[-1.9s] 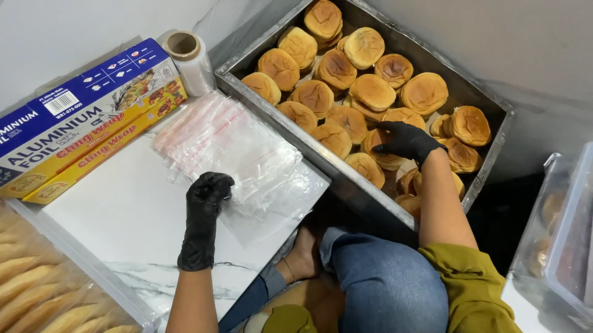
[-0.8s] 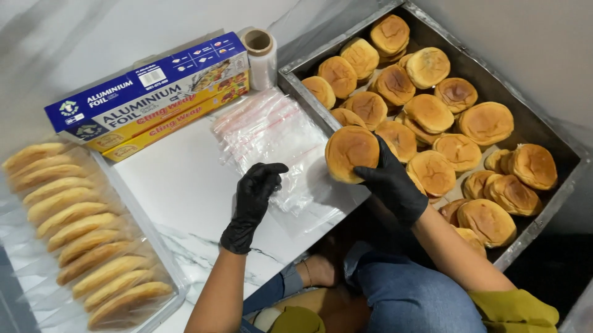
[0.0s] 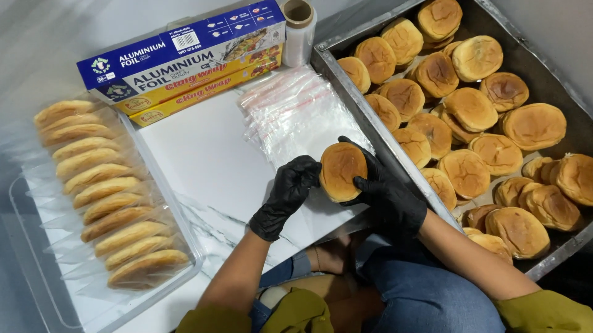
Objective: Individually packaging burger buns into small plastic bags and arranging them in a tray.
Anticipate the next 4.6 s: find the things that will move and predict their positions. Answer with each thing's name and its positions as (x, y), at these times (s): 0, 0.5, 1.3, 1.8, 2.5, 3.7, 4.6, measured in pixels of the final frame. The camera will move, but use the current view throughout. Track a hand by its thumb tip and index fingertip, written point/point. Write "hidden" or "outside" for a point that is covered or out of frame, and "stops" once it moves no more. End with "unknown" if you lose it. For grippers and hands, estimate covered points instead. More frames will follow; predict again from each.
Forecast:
left hand: (320, 170)/(321, 171) (341, 193)/(329, 177) (322, 169)/(322, 175) (349, 197)/(332, 181) (337, 181)/(328, 175) (321, 169)/(323, 174) (334, 177)/(329, 182)
right hand: (332, 164)/(332, 160) (332, 176)/(334, 156) (329, 184)/(329, 151) (330, 182)/(331, 150) (332, 180)/(336, 146) (340, 169)/(338, 146) (344, 167)/(342, 143)

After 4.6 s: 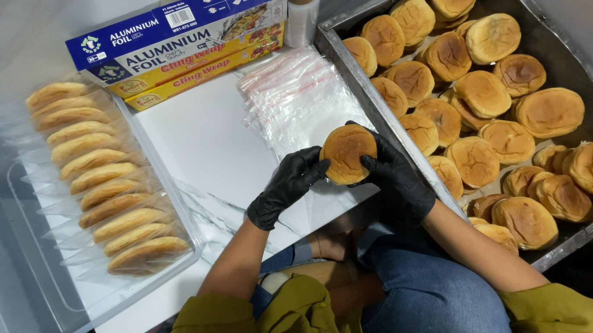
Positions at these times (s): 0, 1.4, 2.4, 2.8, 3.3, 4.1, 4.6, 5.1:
left hand: (338, 164)/(332, 170) (338, 172)/(331, 165) (333, 177)/(327, 168) (343, 175)/(333, 165) (348, 180)/(337, 164) (329, 166)/(332, 173) (342, 175)/(338, 162) (339, 174)/(334, 161)
right hand: (348, 154)/(347, 129) (344, 155)/(344, 130) (348, 153)/(349, 127) (349, 151)/(348, 127) (352, 150)/(350, 127) (363, 167)/(343, 160) (371, 149)/(360, 119) (367, 157)/(350, 131)

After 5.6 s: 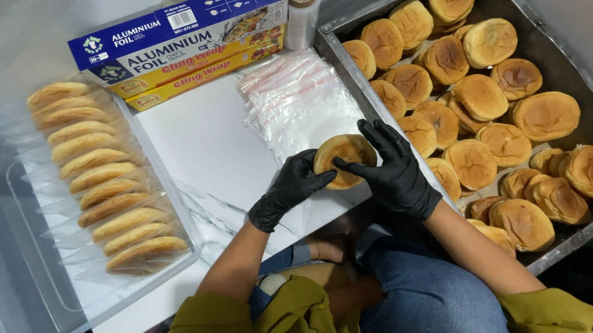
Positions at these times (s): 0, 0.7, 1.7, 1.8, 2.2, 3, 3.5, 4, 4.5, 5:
golden-brown burger bun: (345, 162) (344, 161) (343, 163) (343, 162) (343, 163) (342, 162) (341, 162) (343, 164) (369, 148) (389, 121)
small clear plastic bag: hidden hidden hidden hidden hidden hidden hidden hidden (330, 173) (346, 195)
left hand: (339, 177)/(334, 162) (341, 175)/(334, 163) (341, 173)/(333, 162) (342, 173)/(335, 163) (339, 174)/(333, 164) (338, 172)/(332, 162) (337, 172)/(332, 162) (340, 174)/(334, 164) (333, 166)/(338, 160) (334, 167)/(329, 150)
right hand: (356, 160)/(343, 153) (359, 155)/(364, 137) (349, 163)/(351, 140) (337, 164)/(359, 120) (349, 170)/(344, 159) (351, 163)/(345, 153) (356, 161)/(354, 136) (348, 175)/(345, 150) (393, 154)/(377, 132) (398, 133)/(397, 117)

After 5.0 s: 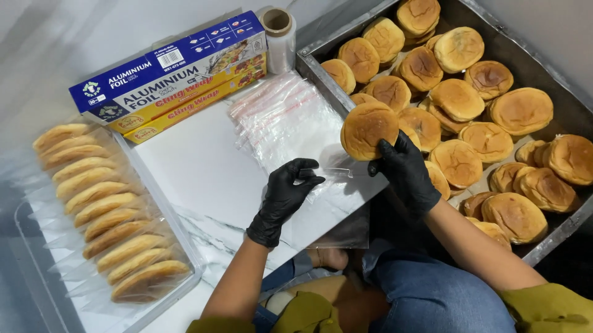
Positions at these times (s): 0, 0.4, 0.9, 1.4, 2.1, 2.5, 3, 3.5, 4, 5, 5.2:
golden-brown burger bun: (370, 131) (358, 141) (347, 160) (346, 164) (346, 164) (341, 171) (340, 172) (345, 167) (345, 179) (339, 186) (339, 181)
left hand: (323, 180)/(317, 165) (337, 196)/(335, 185) (333, 189)/(335, 182) (327, 183)/(323, 176) (316, 174)/(314, 175) (312, 173)/(308, 167) (312, 172)/(309, 165) (305, 191)/(315, 182) (316, 178)/(314, 178) (304, 168)/(311, 170) (306, 166)/(312, 155)
right hand: (379, 142)/(377, 127) (368, 153)/(371, 134) (351, 161)/(355, 128) (342, 191)/(348, 152) (346, 176)/(350, 153) (341, 195)/(343, 162) (338, 192)/(340, 169) (346, 181)/(352, 162) (347, 182)/(349, 170) (340, 190)/(340, 140) (343, 183)/(345, 139)

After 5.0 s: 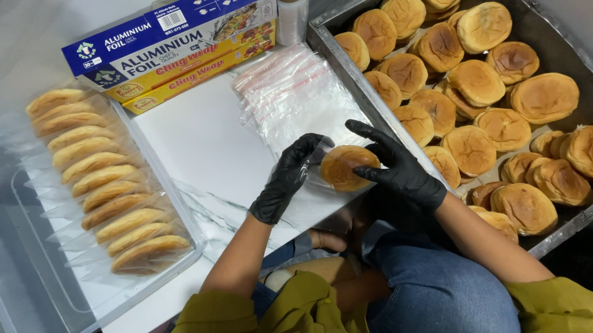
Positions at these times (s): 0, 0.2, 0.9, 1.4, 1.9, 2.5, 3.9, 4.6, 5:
golden-brown burger bun: (350, 167) (350, 163) (360, 155) (360, 163) (350, 165) (344, 165) (333, 155) (338, 165) (343, 155)
small clear plastic bag: (341, 179) (339, 180) (350, 188) (358, 194) (357, 186) (352, 185) (338, 156) (342, 154) (347, 147)
left hand: (315, 147)/(321, 150) (316, 145)/(323, 134) (337, 166)/(344, 144) (346, 168)/(349, 143) (342, 161)/(342, 131) (336, 156)/(334, 126) (318, 140)/(316, 128) (302, 132)/(317, 114) (293, 129)/(310, 113)
right hand: (351, 172)/(354, 119) (354, 165)/(359, 118) (363, 146)/(377, 119) (370, 133)/(377, 126) (376, 130)/(370, 123) (383, 123)/(380, 140) (370, 143)/(373, 117) (369, 133)/(373, 130) (377, 132)/(386, 129)

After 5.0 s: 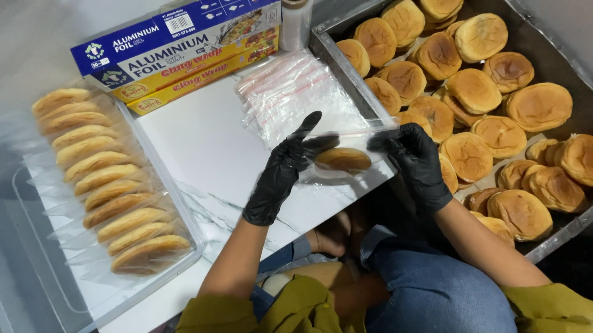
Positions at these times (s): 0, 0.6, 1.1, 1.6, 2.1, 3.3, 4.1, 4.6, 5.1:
golden-brown burger bun: (343, 160) (337, 177) (366, 138) (343, 154) (346, 167) (342, 175) (352, 159) (351, 159) (333, 150)
small clear plastic bag: (347, 152) (340, 164) (378, 126) (360, 147) (364, 165) (364, 175) (372, 161) (372, 162) (357, 150)
left hand: (295, 134)/(311, 118) (301, 133)/(315, 117) (337, 164)/(338, 143) (334, 154)/(336, 145) (343, 159)/(342, 148) (327, 149)/(341, 144) (352, 184)/(345, 132) (355, 186)/(356, 148) (340, 163)/(342, 146)
right hand: (377, 138)/(386, 135) (337, 172)/(342, 150) (374, 130)/(380, 120) (433, 108)/(429, 101) (386, 146)/(388, 138) (370, 159)/(365, 138) (389, 131)/(375, 123) (404, 119)/(381, 116) (431, 116)/(397, 117)

